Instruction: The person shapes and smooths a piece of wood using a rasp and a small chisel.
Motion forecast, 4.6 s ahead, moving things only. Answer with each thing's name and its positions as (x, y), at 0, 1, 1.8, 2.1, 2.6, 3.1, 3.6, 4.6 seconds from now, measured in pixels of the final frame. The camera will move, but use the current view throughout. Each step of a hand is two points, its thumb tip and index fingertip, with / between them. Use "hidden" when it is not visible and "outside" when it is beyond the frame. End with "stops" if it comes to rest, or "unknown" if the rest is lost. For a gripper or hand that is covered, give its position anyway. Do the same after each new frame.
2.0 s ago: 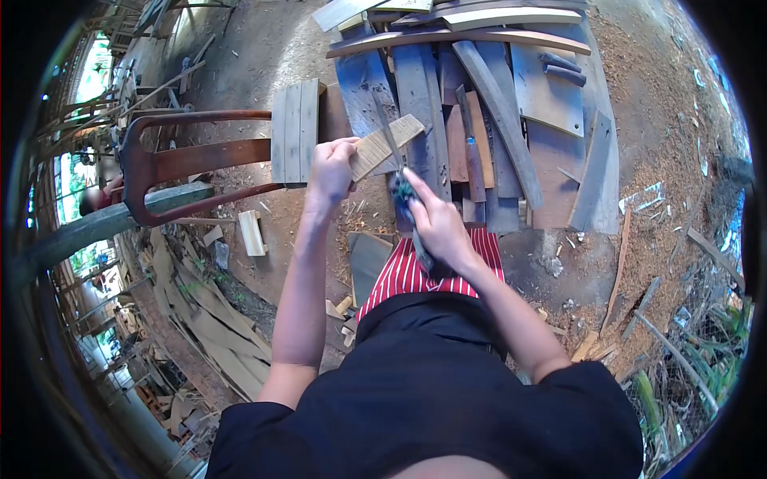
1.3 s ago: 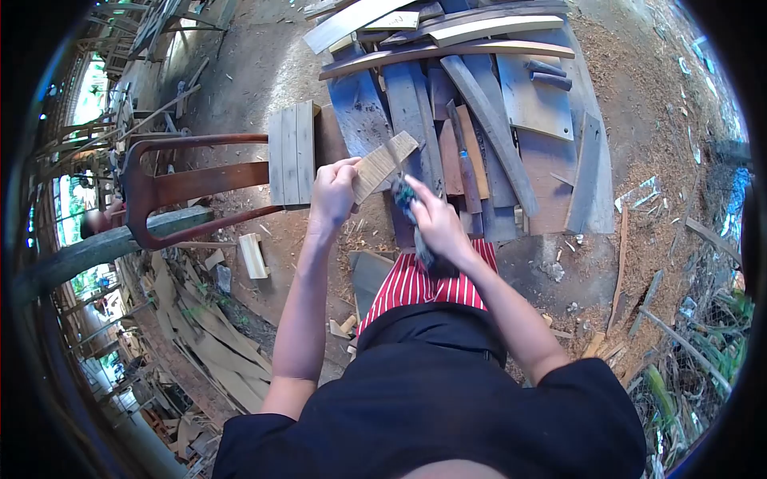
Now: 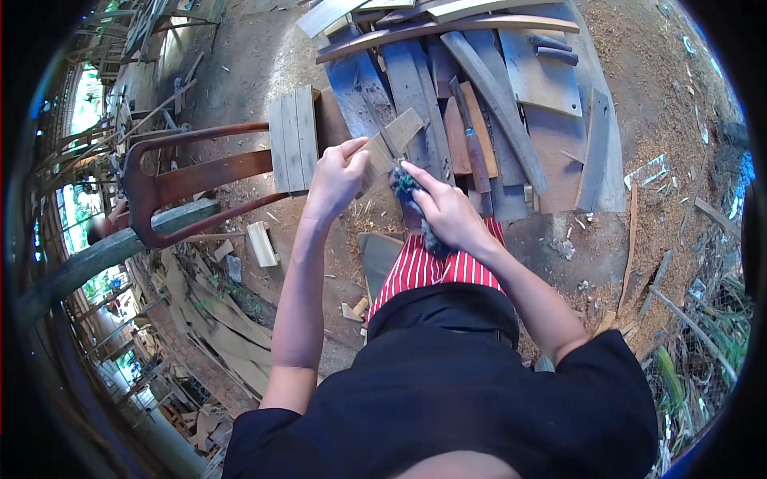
short pale wooden slat: (388, 141) (393, 141) (391, 147) (389, 147) (388, 152) (390, 155) (402, 159) (381, 162)
rasp with cloth-wrapped handle: (398, 169) (404, 142) (407, 164) (407, 148) (402, 141) (399, 149) (407, 163) (390, 175)
left hand: (359, 152)/(362, 142) (373, 154)/(369, 140) (374, 156)/(375, 141) (368, 158)/(370, 143) (372, 164)/(371, 148) (374, 178)/(367, 161) (398, 193)/(407, 194) (371, 193)/(376, 178)
right hand: (418, 190)/(408, 162) (419, 159)/(410, 138) (427, 182)/(416, 157) (422, 166)/(413, 144) (421, 155)/(411, 136) (415, 164)/(406, 141) (424, 178)/(414, 156) (407, 188)/(396, 170)

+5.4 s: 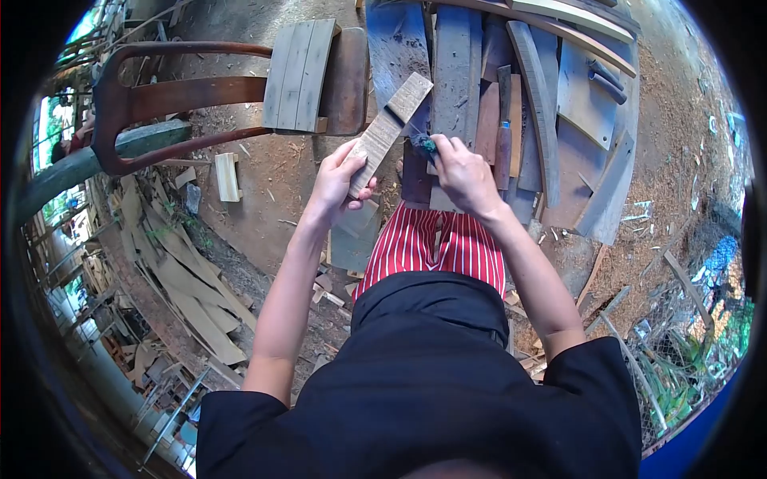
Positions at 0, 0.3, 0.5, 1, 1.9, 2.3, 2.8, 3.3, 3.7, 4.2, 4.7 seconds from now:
rasp with cloth-wrapped handle: (418, 137) (406, 145) (412, 137) (414, 140) (428, 119) (421, 132) (429, 129) (429, 106) (427, 117) (423, 125) (431, 103)
left hand: (362, 157)/(369, 139) (365, 154)/(372, 139) (364, 156)/(371, 141) (374, 156)/(383, 143) (379, 157)/(388, 148) (378, 157)/(386, 148) (376, 158)/(383, 145) (377, 155)/(382, 141) (377, 151)/(382, 138) stops
right hand: (438, 154)/(436, 135) (422, 160)/(428, 148) (421, 153)/(429, 146) (421, 154)/(434, 154) (440, 134)/(443, 134) (437, 143)/(440, 143) (438, 138)/(444, 141) (434, 117)/(442, 119) (438, 130)/(441, 131) (430, 139)/(441, 138) (433, 113)/(441, 116)

